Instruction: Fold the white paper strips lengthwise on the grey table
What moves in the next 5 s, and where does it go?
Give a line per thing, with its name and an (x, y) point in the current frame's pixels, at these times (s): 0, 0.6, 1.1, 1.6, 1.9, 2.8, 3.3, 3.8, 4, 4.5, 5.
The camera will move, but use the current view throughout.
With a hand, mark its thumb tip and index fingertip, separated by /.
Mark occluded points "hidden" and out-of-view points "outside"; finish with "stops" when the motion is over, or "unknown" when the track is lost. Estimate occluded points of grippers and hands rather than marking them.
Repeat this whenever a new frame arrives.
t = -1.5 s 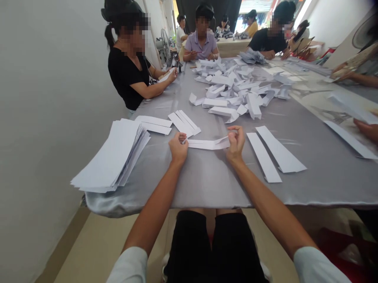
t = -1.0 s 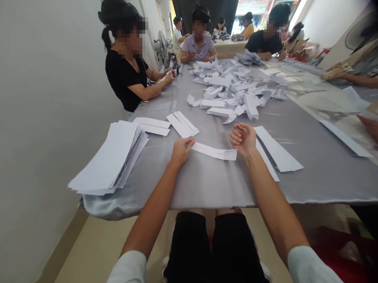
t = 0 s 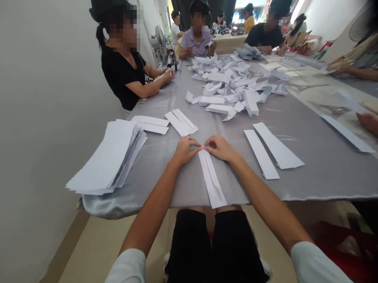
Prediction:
white paper strip: (211, 177) (211, 175) (206, 175) (198, 176) (199, 171) (190, 174) (197, 160) (218, 134) (217, 123) (184, 130) (192, 134)
left hand: (202, 148)/(201, 146) (203, 144)/(202, 147) (203, 143)/(202, 146) (202, 141)/(200, 146) (203, 141)/(201, 146) (203, 141)/(198, 149) (206, 146)/(202, 153) (200, 141)/(198, 145) (192, 133)/(192, 133) (198, 137)/(196, 139) (179, 127)/(178, 133)
right hand: (203, 148)/(205, 147) (203, 143)/(206, 144) (203, 142)/(206, 148) (201, 144)/(205, 150) (201, 144)/(204, 147) (201, 144)/(203, 145) (209, 134)/(212, 138) (239, 119)/(240, 124) (238, 120)/(241, 126) (199, 142)/(204, 140) (208, 139)/(215, 137)

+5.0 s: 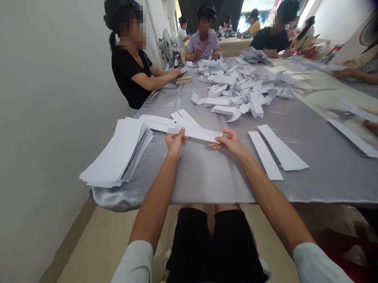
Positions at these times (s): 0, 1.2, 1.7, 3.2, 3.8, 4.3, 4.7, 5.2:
white paper strip: (197, 134) (231, 154) (249, 155) stops
white paper strip: hidden hidden hidden (109, 154) (118, 151) (159, 121) (202, 128) (207, 126)
left hand: (186, 126)/(184, 131) (180, 127)/(180, 132) (181, 129)/(181, 133) (179, 131)/(179, 133) (179, 131)/(179, 133) (173, 129)/(175, 134) (176, 130)/(175, 131) (169, 142)/(170, 137)
right hand: (214, 138)/(220, 137) (238, 190)/(231, 174) (226, 178)/(223, 164) (115, 182)/(118, 187) (105, 177)/(109, 178) (177, 135)/(184, 136) (221, 131)/(225, 134) (224, 130)/(227, 134)

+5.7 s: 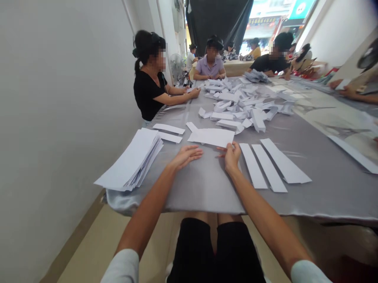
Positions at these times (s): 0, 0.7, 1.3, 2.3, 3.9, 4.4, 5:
white paper strip: (211, 137) (204, 146) (203, 145) (207, 147) (205, 166) (209, 174) (202, 166)
left hand: (200, 149)/(199, 146) (199, 148)/(197, 135) (201, 142)/(196, 136) (206, 148)/(202, 142) (203, 140)/(209, 145) (211, 147)/(213, 147) (206, 143)/(205, 145)
right hand: (228, 141)/(229, 142) (215, 144)/(214, 146) (207, 152)/(209, 148) (213, 153)/(211, 145) (212, 153)/(212, 146) (214, 148)/(213, 146) (208, 148)/(207, 141)

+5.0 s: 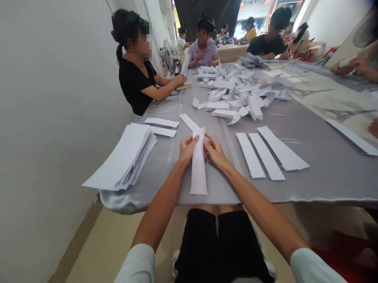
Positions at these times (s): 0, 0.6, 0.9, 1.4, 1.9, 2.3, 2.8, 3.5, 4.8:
white paper strip: (198, 160) (202, 162) (208, 164) (205, 167) (207, 164) (208, 163) (206, 166) (209, 159) (229, 136)
left hand: (200, 136)/(200, 138) (206, 140)/(207, 143) (208, 144)/(206, 146) (211, 148)/(211, 149) (213, 151)/(210, 155) (212, 150)/(208, 155) (214, 152)/(208, 158) (212, 150)/(210, 154) (203, 141)/(203, 146)
right hand: (203, 141)/(202, 133) (205, 140)/(209, 145) (206, 139)/(209, 144) (210, 136)/(211, 142) (212, 135)/(212, 139) (207, 140)/(210, 144) (215, 132)/(214, 139) (208, 139)/(207, 143) (241, 125)/(242, 135)

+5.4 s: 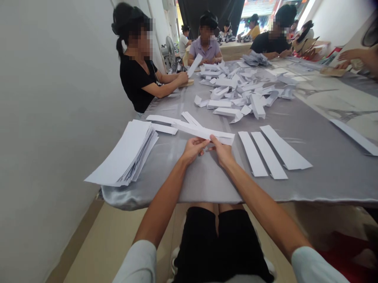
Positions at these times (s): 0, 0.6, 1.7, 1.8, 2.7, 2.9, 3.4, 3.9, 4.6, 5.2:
white paper strip: (204, 132) (202, 134) (213, 130) (213, 129) (204, 135) (206, 134) (196, 139) (202, 166) (209, 169) (215, 170)
left hand: (211, 142)/(209, 141) (210, 139)/(207, 146) (182, 127)/(179, 132) (183, 127)/(182, 131) (182, 128)/(178, 133) (179, 126)/(178, 133) (184, 126)/(182, 132) (208, 139)/(202, 138) stops
right hand: (211, 135)/(212, 135) (210, 134)/(210, 141) (221, 130)/(223, 137) (221, 130)/(224, 137) (211, 135)/(214, 141) (213, 134)/(215, 140) (199, 158)/(202, 147) (209, 137)/(207, 138) stops

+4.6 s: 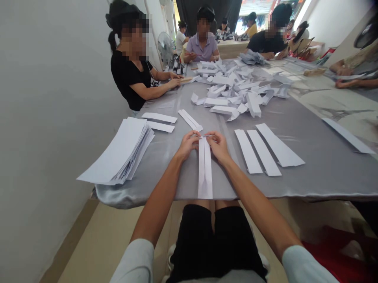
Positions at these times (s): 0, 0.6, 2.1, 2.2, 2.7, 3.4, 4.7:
white paper strip: (205, 167) (211, 167) (209, 162) (208, 165) (209, 160) (215, 152) (196, 133)
left hand: (202, 138)/(199, 137) (204, 138)/(200, 136) (203, 135)/(200, 138) (204, 137)/(199, 140) (211, 147)/(209, 140) (212, 154)/(212, 153) (174, 126)/(172, 130)
right hand: (206, 137)/(205, 136) (205, 136)/(206, 137) (203, 137)/(203, 146) (204, 137)/(204, 146) (215, 131)/(212, 141) (234, 127)/(233, 140) (220, 132)/(222, 137)

